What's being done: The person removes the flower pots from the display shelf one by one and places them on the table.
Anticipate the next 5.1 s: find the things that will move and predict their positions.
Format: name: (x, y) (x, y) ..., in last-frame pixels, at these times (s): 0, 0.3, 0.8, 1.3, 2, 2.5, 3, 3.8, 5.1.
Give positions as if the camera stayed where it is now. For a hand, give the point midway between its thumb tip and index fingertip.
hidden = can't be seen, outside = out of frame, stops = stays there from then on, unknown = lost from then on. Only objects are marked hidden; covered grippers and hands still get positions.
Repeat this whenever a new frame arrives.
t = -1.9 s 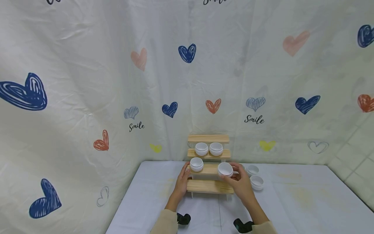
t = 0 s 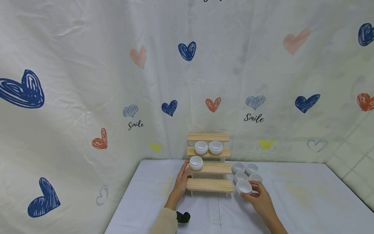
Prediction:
right hand: (249, 188) (250, 190) (250, 192) (250, 193) (250, 192) (250, 192) (250, 191) (248, 180) (207, 160)

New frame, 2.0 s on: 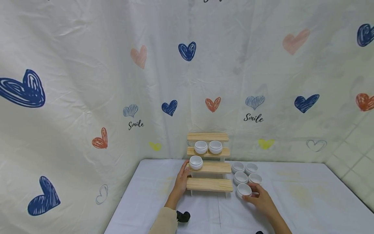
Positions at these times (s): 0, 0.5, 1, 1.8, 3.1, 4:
right hand: (250, 191) (250, 191) (250, 191) (248, 179) (206, 160) (202, 160)

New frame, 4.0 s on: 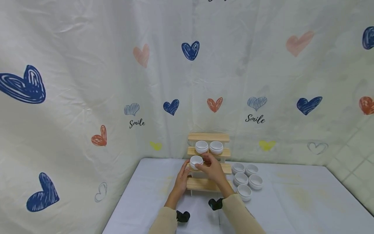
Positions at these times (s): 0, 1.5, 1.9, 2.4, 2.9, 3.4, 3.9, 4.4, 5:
small white flower pot: (196, 162) (200, 163) (201, 165) (205, 165) (214, 168) (226, 175) (238, 181) (245, 185) (250, 188)
right hand: (203, 161) (205, 162) (206, 164) (210, 164) (219, 168) (232, 175) (243, 181) (250, 184) (255, 186)

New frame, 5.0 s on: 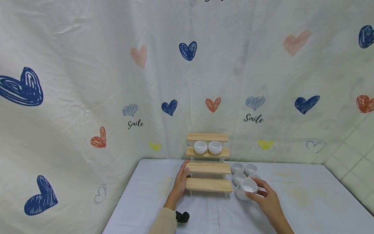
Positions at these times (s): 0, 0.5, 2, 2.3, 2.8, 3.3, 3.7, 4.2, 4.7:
small white flower pot: (249, 187) (254, 188) (261, 194) stops
right hand: (254, 185) (259, 187) (267, 193) stops

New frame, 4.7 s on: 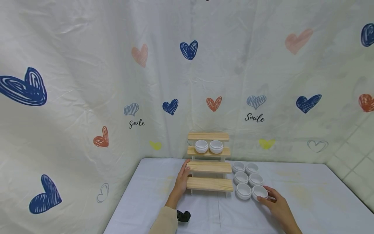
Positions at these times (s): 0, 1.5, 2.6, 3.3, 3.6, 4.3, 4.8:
right hand: (266, 191) (236, 167) (222, 146) stops

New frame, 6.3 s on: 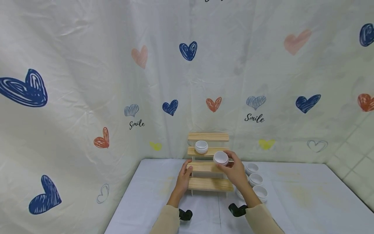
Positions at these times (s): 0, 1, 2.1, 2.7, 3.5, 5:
small white flower pot: (220, 159) (229, 172) (240, 185) (244, 192) (246, 200) (247, 207)
right hand: (225, 158) (233, 171) (243, 184) (248, 192) (250, 200) (252, 207)

